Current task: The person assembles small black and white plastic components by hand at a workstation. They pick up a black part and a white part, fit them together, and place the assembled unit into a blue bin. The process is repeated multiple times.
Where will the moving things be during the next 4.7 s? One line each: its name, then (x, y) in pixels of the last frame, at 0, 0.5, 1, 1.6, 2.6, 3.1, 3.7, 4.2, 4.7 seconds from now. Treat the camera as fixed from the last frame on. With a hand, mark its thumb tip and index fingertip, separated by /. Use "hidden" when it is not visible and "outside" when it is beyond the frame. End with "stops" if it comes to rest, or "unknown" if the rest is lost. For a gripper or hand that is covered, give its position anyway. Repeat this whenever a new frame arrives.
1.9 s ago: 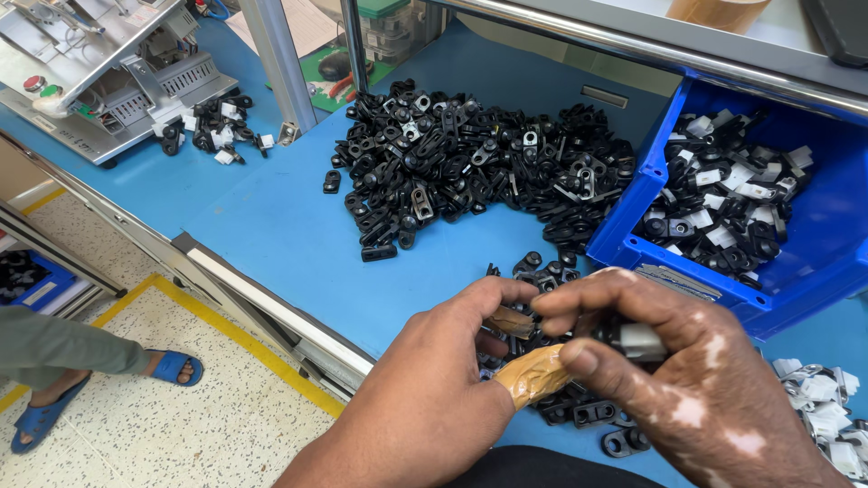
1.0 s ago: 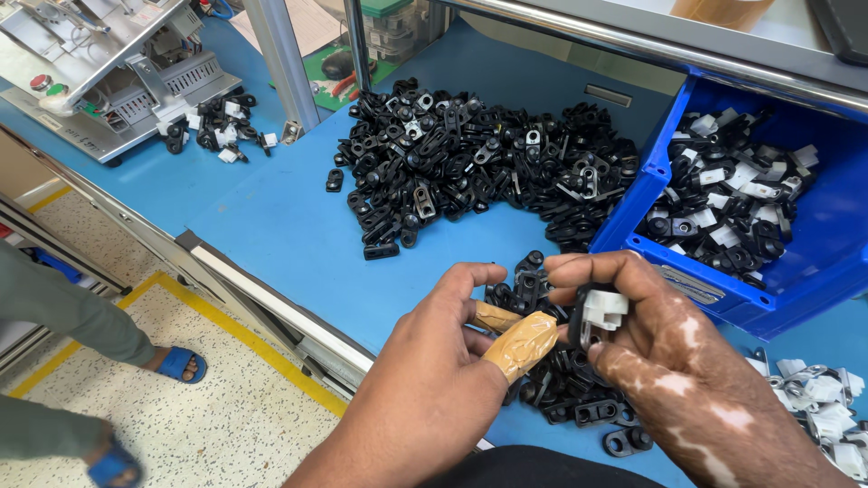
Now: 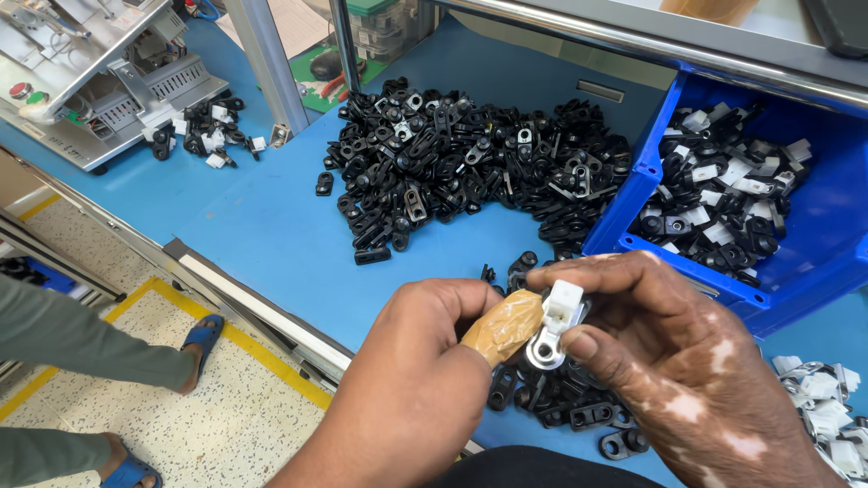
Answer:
black and white plastic assembly: (557, 320) (596, 294) (648, 290) (653, 264) (633, 271) (679, 254) (675, 264) (642, 260) (618, 255)
left hand: (503, 344)/(528, 352) (526, 335)/(543, 324) (593, 289)/(600, 291) (560, 285)/(586, 278) (589, 293)/(599, 299) (602, 284)/(630, 297) (608, 299)/(617, 299) (578, 280)/(592, 271) (564, 273)/(567, 251)
right hand: (570, 335)/(560, 288) (596, 325)/(607, 269) (628, 313)/(657, 266) (641, 291)/(673, 236) (639, 307)/(635, 230) (653, 282)/(686, 225) (647, 284)/(698, 214) (585, 287)/(605, 251) (598, 293)/(596, 242)

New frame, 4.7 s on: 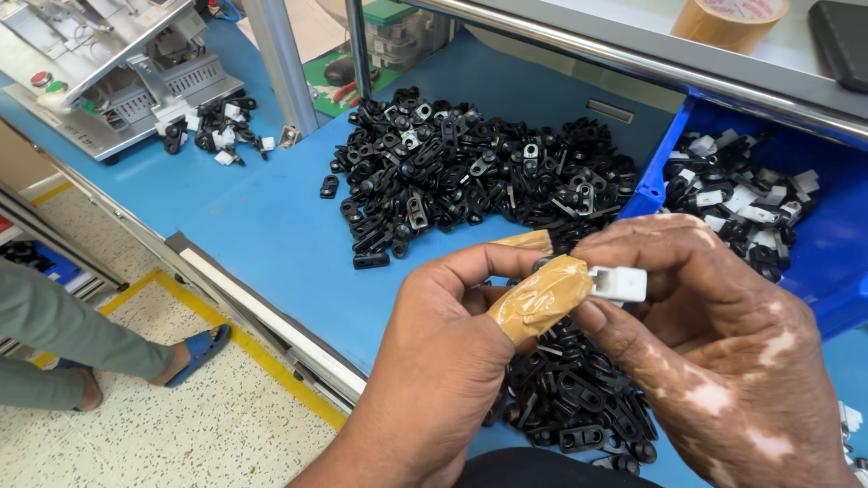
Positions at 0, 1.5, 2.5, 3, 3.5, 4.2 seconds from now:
black and white plastic assembly: (613, 283) (600, 261) (568, 289) (581, 287) (516, 245) (317, 180)
left hand: (557, 297)/(563, 275) (550, 286)/(555, 264) (542, 285)/(568, 273) (547, 274)/(587, 272) (498, 255)/(523, 252) (329, 134)/(343, 128)
right hand: (590, 321)/(591, 269) (582, 302)/(585, 253) (552, 337)/(581, 283) (557, 329)/(598, 276) (493, 273)/(522, 232) (343, 198)/(341, 198)

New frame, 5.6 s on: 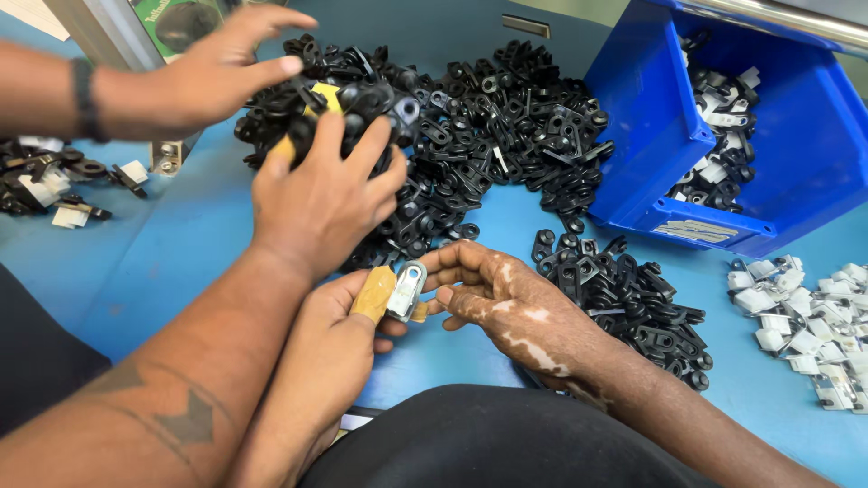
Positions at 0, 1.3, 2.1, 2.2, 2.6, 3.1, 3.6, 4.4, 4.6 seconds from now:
black and white plastic assembly: (406, 290) (512, 313) (603, 328) (614, 343) (653, 325) (655, 301) (685, 295) (755, 324) (775, 334)
left hand: (288, 144)/(308, 121) (473, 329)/(504, 314) (542, 317)/(556, 326) (534, 297)/(544, 309) (450, 230)/(456, 232) (591, 307)/(602, 284) (646, 324)/(645, 272) (746, 350)/(709, 304) (758, 357)/(719, 309)
right hand: (436, 296)/(418, 276) (556, 314)/(533, 295) (593, 351)/(569, 307) (601, 339)/(582, 303) (652, 306)/(632, 298) (662, 302)/(647, 282) (697, 306)/(660, 284) (750, 345)/(718, 295) (764, 355)/(732, 317)

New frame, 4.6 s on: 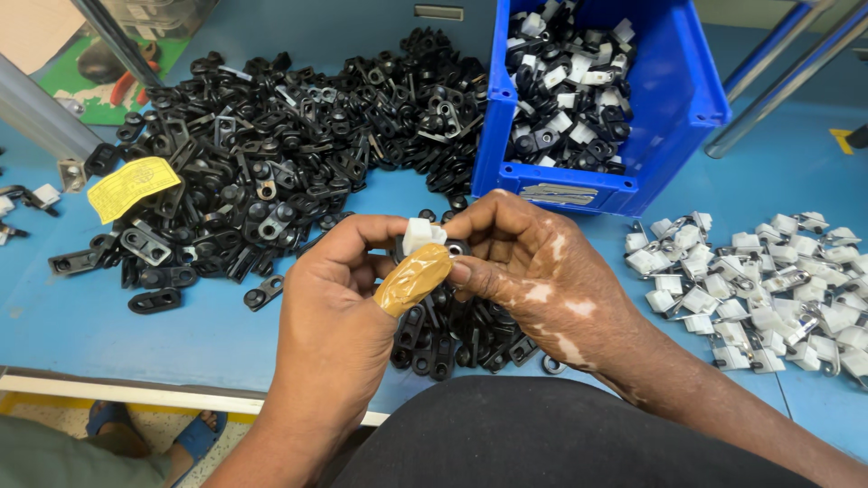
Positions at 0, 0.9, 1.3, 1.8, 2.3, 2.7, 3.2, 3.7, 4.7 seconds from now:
black and white plastic assembly: (427, 240) (562, 244) (581, 247) (587, 60) hidden hidden hidden hidden hidden
black oblong plastic part: hidden hidden hidden hidden hidden (375, 241) (464, 274) (575, 269) (682, 238)
white plastic part with metal tab: hidden hidden hidden hidden hidden (651, 271) (657, 262) (667, 233) (713, 216)
left hand: (442, 266)/(429, 232) (570, 277)/(541, 224) (570, 283)/(554, 246) (431, 309)/(454, 267) (383, 247)/(379, 216) (379, 250)/(380, 214) (446, 291)/(466, 233) (554, 260)/(573, 246) (664, 216)/(673, 214)
right hand: (448, 264)/(443, 238) (578, 268)/(567, 232) (589, 284)/(579, 262) (644, 115)/(698, 48) (570, 303)/(575, 288) (648, 279)/(667, 255) (641, 271)/(646, 248) (673, 258)/(672, 218) (721, 240)/(722, 194)

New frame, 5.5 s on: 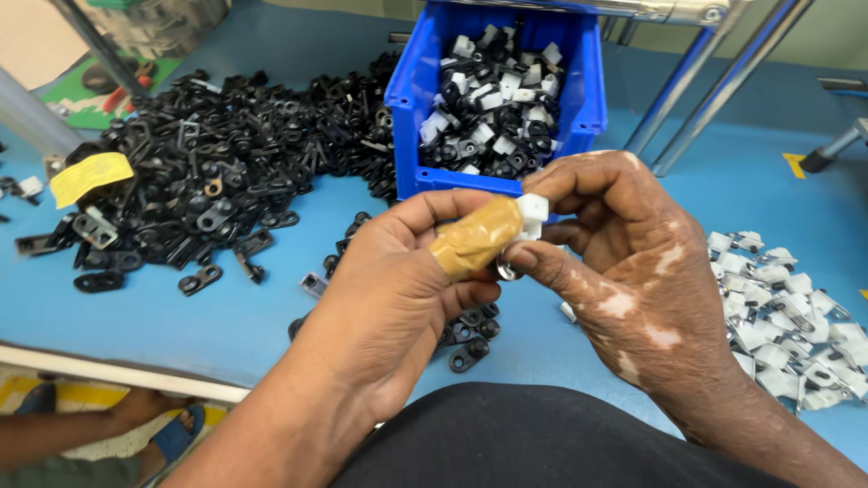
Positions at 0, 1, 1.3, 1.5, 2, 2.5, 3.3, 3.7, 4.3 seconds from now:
black oblong plastic part: (511, 252) (493, 256) (494, 258) (495, 257) (493, 259) (525, 233) (545, 196) (530, 162) (539, 228)
white plastic part with metal tab: (529, 217) (516, 233) (518, 236) (519, 235) (518, 238) (543, 230) (602, 200) (584, 177) (551, 239)
left hand: (485, 228)/(492, 210) (483, 232)/(480, 222) (486, 235)/(487, 226) (487, 234)/(487, 227) (485, 238)/(488, 229) (505, 241)/(500, 219) (502, 177)/(502, 157) (497, 181)/(486, 152) (515, 209)/(521, 158)
right hand: (521, 256)/(539, 195) (511, 267)/(526, 213) (512, 270)/(528, 213) (515, 270)/(530, 215) (513, 273)/(528, 219) (529, 259)/(563, 205) (555, 220)/(575, 174) (542, 200)/(560, 176) (531, 268)/(565, 207)

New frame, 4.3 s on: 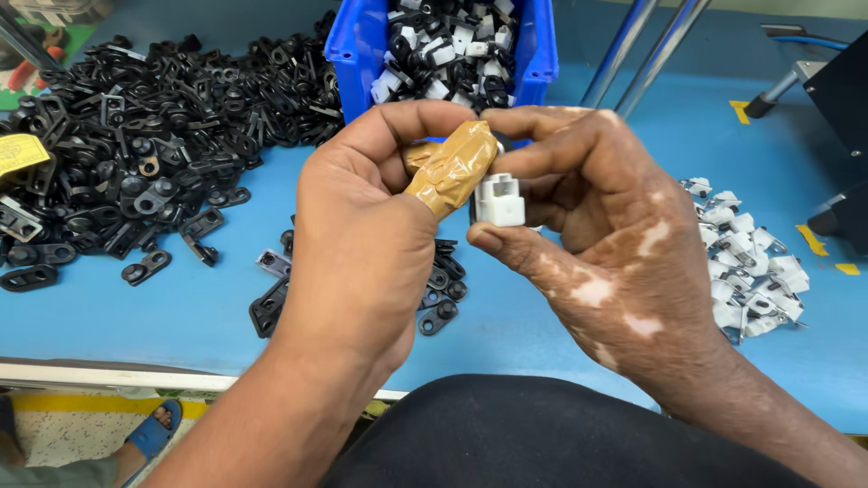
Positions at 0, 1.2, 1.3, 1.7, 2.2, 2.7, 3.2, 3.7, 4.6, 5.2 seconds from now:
black oblong plastic part: (486, 190) (491, 216) (491, 302) hidden hidden hidden hidden hidden hidden hidden
white plastic part with metal tab: (499, 201) (507, 227) (514, 308) hidden hidden hidden hidden hidden hidden hidden
black oblong plastic part: (269, 309) (269, 309) (269, 309) (269, 309) (290, 290) (305, 187) (175, 229) (82, 259) (574, 185) (570, 172)
white plastic part with metal tab: hidden hidden hidden (526, 223) (529, 226) (518, 210) (501, 188) (504, 196) (532, 178) (540, 184)
left hand: (461, 172)/(463, 115) (442, 176)/(487, 195) (458, 212)/(490, 234) (381, 306)/(406, 271) (276, 326)/(280, 277) (318, 249)/(296, 196) (385, 288)/(407, 226) (56, 270)/(71, 254) (452, 221)/(468, 192) (463, 193)/(484, 194)
right hand: (477, 233)/(509, 164) (469, 294)/(489, 207) (509, 338)/(476, 253) (564, 147)/(637, 35) (521, 254)/(528, 214) (517, 224)/(528, 216) (489, 211)/(484, 190) (496, 213)/(481, 192) (531, 204)/(525, 176) (537, 209)/(534, 180)

